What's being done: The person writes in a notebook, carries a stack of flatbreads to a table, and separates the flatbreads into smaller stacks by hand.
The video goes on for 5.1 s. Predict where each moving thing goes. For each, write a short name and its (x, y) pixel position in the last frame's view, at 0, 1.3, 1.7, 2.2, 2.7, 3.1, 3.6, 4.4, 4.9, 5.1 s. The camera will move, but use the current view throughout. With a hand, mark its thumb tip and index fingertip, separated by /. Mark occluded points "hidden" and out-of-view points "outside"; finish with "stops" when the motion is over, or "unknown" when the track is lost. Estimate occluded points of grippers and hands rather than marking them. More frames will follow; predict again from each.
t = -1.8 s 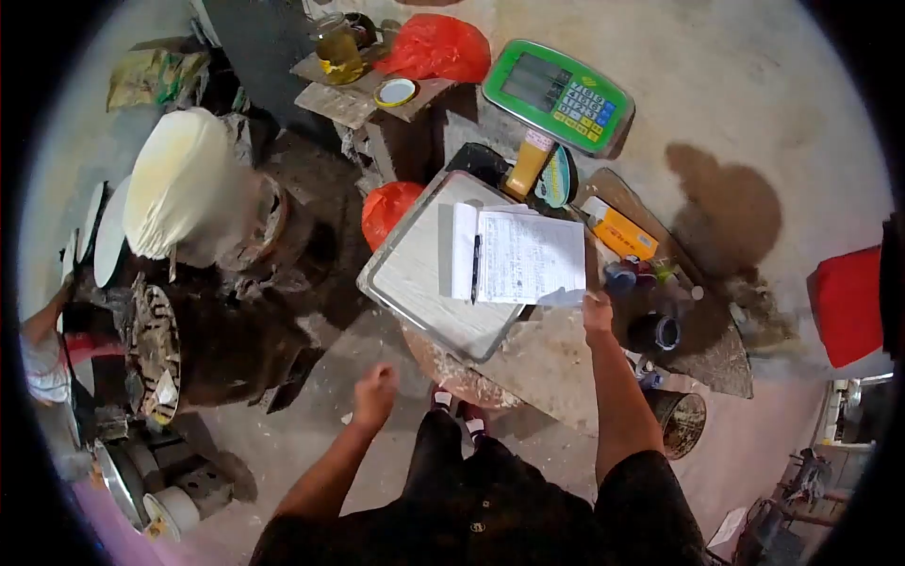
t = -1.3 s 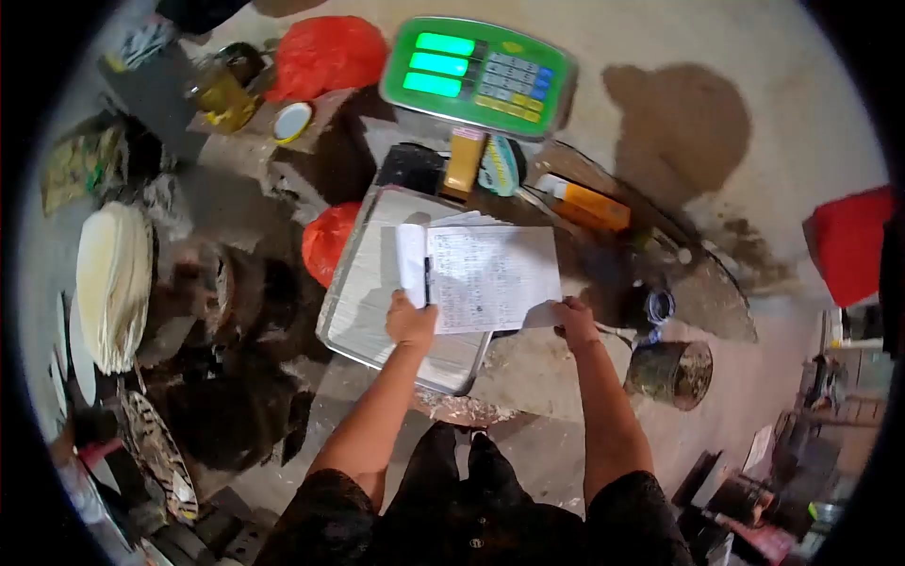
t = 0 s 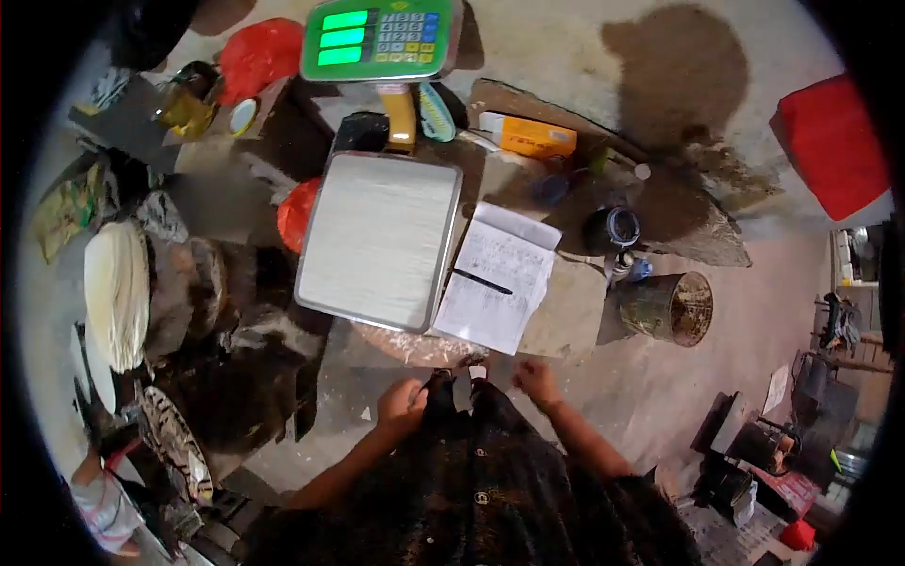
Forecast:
black pen: (484, 282) (524, 221) (514, 237) stops
long flat wooden stick: hidden hidden hidden hidden hidden hidden hidden (141, 353) (128, 307) (128, 307)
left hand: (425, 391)/(419, 381) (426, 411)/(419, 408) (417, 418)/(412, 419) (426, 411)/(419, 410) (425, 437)/(420, 438) (366, 458)/(365, 458) (193, 461)/(204, 457) (115, 382)/(121, 357) (93, 370)/(100, 345) (94, 372)/(101, 347)
right hand: (515, 367)/(516, 373) (531, 231)/(535, 229) (529, 245)/(534, 240) (533, 250)/(537, 252) (544, 306)/(551, 317) (362, 355)/(361, 357) (166, 399)/(175, 398) (116, 368)/(122, 373) (136, 258)/(136, 271) (126, 235)/(128, 249)

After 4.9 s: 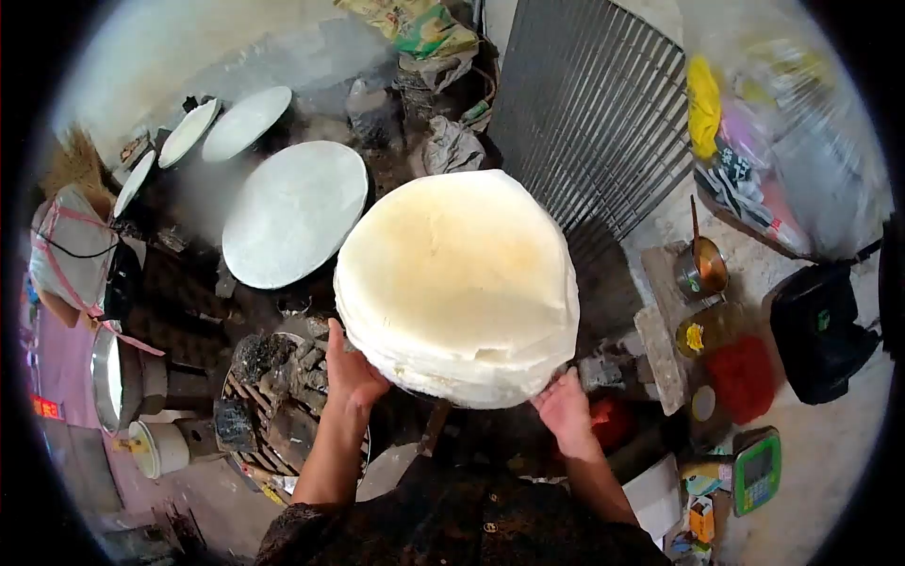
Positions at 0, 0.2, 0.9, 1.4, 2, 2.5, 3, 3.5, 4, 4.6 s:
large stack of flatbreads: (458, 283) (456, 287) (457, 288) (468, 283) (632, 506) (626, 529) (621, 523) stops
left hand: (333, 317)/(386, 312) (324, 308)/(373, 300) (324, 281)/(353, 276) (312, 297)/(323, 267) (585, 510)/(591, 481) (635, 475)/(632, 476) (507, 470)/(496, 476) (555, 496)/(540, 499) (555, 498)/(539, 501) (544, 505)/(528, 507)
right hand: (572, 368)/(547, 363) (590, 328)/(559, 320) (569, 291)/(551, 292) (598, 312)/(586, 304) (669, 560)/(663, 549) outside outside outside outside outside

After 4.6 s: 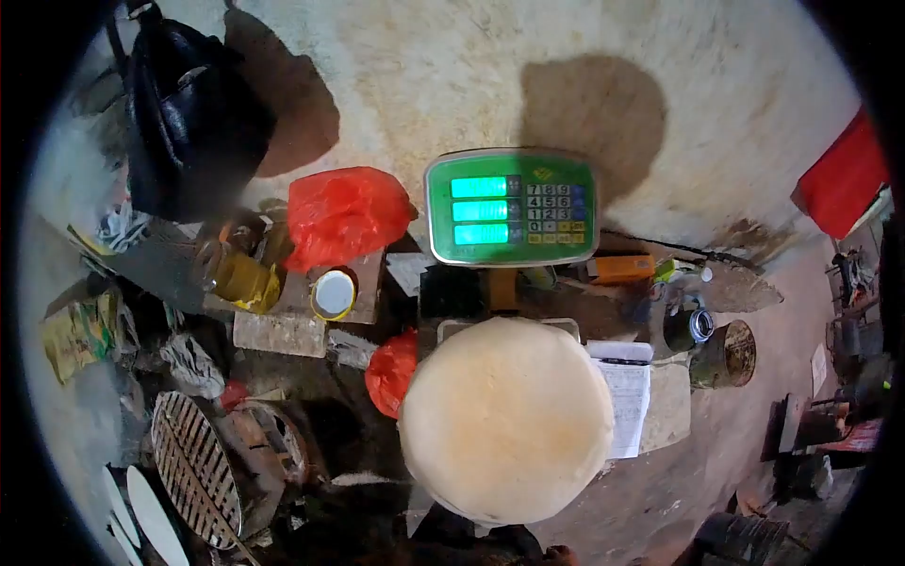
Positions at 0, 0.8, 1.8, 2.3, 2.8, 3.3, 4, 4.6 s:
large stack of flatbreads: (505, 420) (505, 420) (505, 420) (505, 420) (504, 421) (514, 421) (784, 445) (832, 465)
left hand: (428, 490)/(431, 500) outside (590, 552)/(588, 555) (397, 477)/(421, 469) (394, 456)/(417, 444) (414, 463)/(423, 450) (775, 441)/(765, 430) (845, 419)/(837, 426)
right hand: (545, 546)/(550, 551) (679, 488)/(680, 490) (674, 440)/(673, 441) (609, 387)/(580, 394) (619, 385)/(586, 396) (604, 408)/(596, 403) (816, 451)/(810, 445) unknown

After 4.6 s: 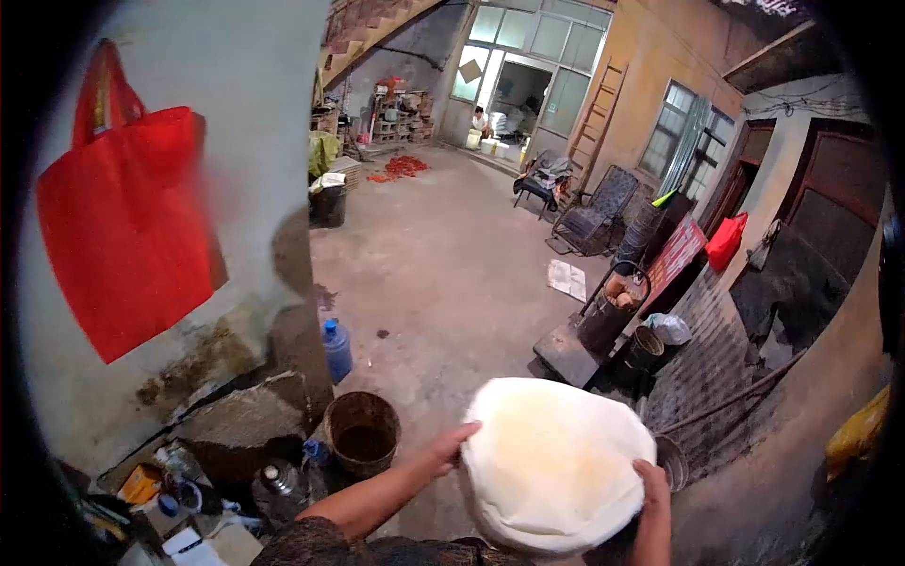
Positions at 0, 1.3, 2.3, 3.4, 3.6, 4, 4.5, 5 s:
large stack of flatbreads: (556, 461) (557, 241) (520, 182) (501, 151) (496, 146) (492, 139) (499, 137) (500, 131)
left hand: (480, 424)/(490, 431) (524, 220)/(527, 228) (500, 167)/(501, 172) (487, 141)/(488, 145) (483, 137)/(483, 140) (480, 131)/(480, 134) (489, 129)/(489, 132) (492, 124)/(492, 126)
right hand: (637, 463)/(629, 457) (589, 237)/(588, 240) (540, 175)/(540, 178) (516, 146)/(516, 149) (510, 143)/(509, 145) (505, 136)/(505, 138) (510, 134)/(511, 136) (510, 130)/(510, 131)

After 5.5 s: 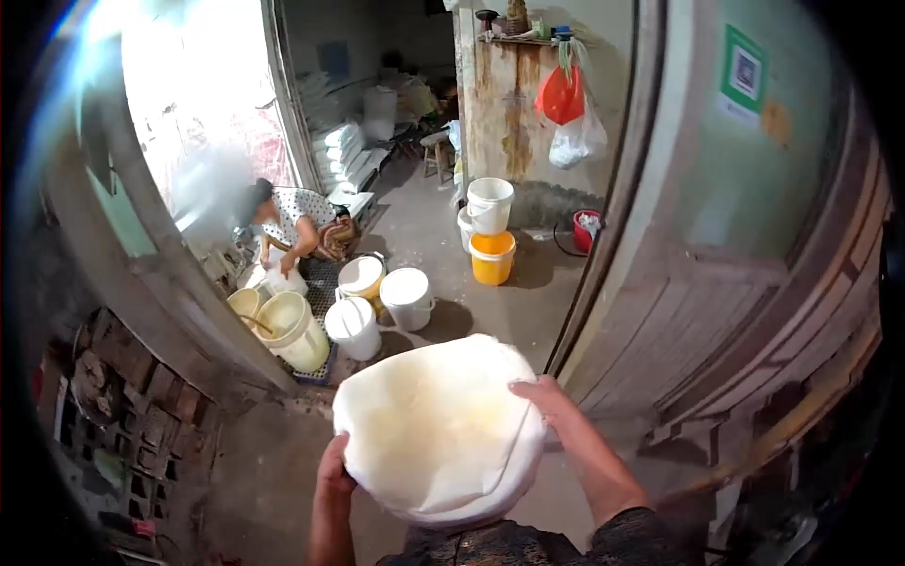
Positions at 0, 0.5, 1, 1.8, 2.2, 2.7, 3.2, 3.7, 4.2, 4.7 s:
large stack of flatbreads: (438, 429) (439, 280) (507, 225) (620, 204) (672, 221) (717, 209) (756, 220) (769, 211) (792, 220) (799, 213)
left hand: (344, 434)/(363, 427) (370, 246)/(382, 251) (459, 164)/(468, 172) (595, 146)/(600, 153) (656, 170)/(659, 177) (706, 163)/(707, 172) (747, 181)/(748, 188) (762, 179)/(762, 184) (786, 190)/(786, 195) (794, 185)/(794, 190)
right hand: (512, 387)/(506, 386) (486, 229)/(488, 236) (553, 188)/(556, 197) (655, 176)/(657, 184) (703, 195)/(704, 204) (742, 189)/(742, 195) (777, 203)/(777, 208) (788, 198)/(788, 202) (808, 208)/(808, 211) (814, 203)/(814, 206)

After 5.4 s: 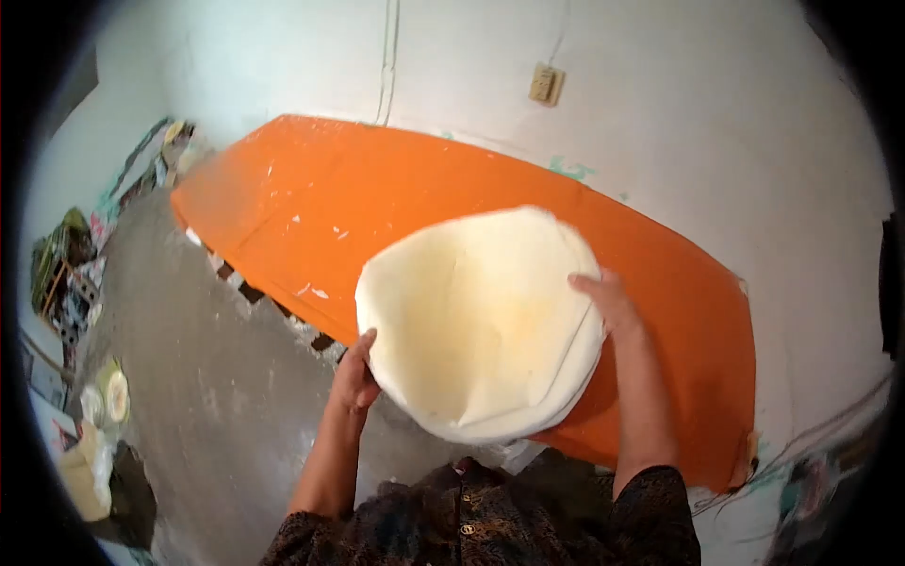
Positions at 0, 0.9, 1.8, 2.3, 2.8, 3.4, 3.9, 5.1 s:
large stack of flatbreads: (481, 324) (484, 291) stops
thin round flatbread portion: hidden hidden (445, 243) (525, 200) (694, 281) (650, 271) stops
thin round flatbread portion: hidden hidden hidden hidden hidden hidden (484, 273) (549, 207)
left hand: (372, 333)/(394, 328) (384, 326)/(391, 335) (387, 317)/(379, 320) stops
right hand: (573, 280)/(568, 276) (449, 334)/(449, 289) (473, 299)/(469, 286) (569, 218)/(566, 215) (713, 319)/(719, 324) (452, 331)/(452, 298) (462, 309)/(460, 301) (444, 338)/(451, 297)

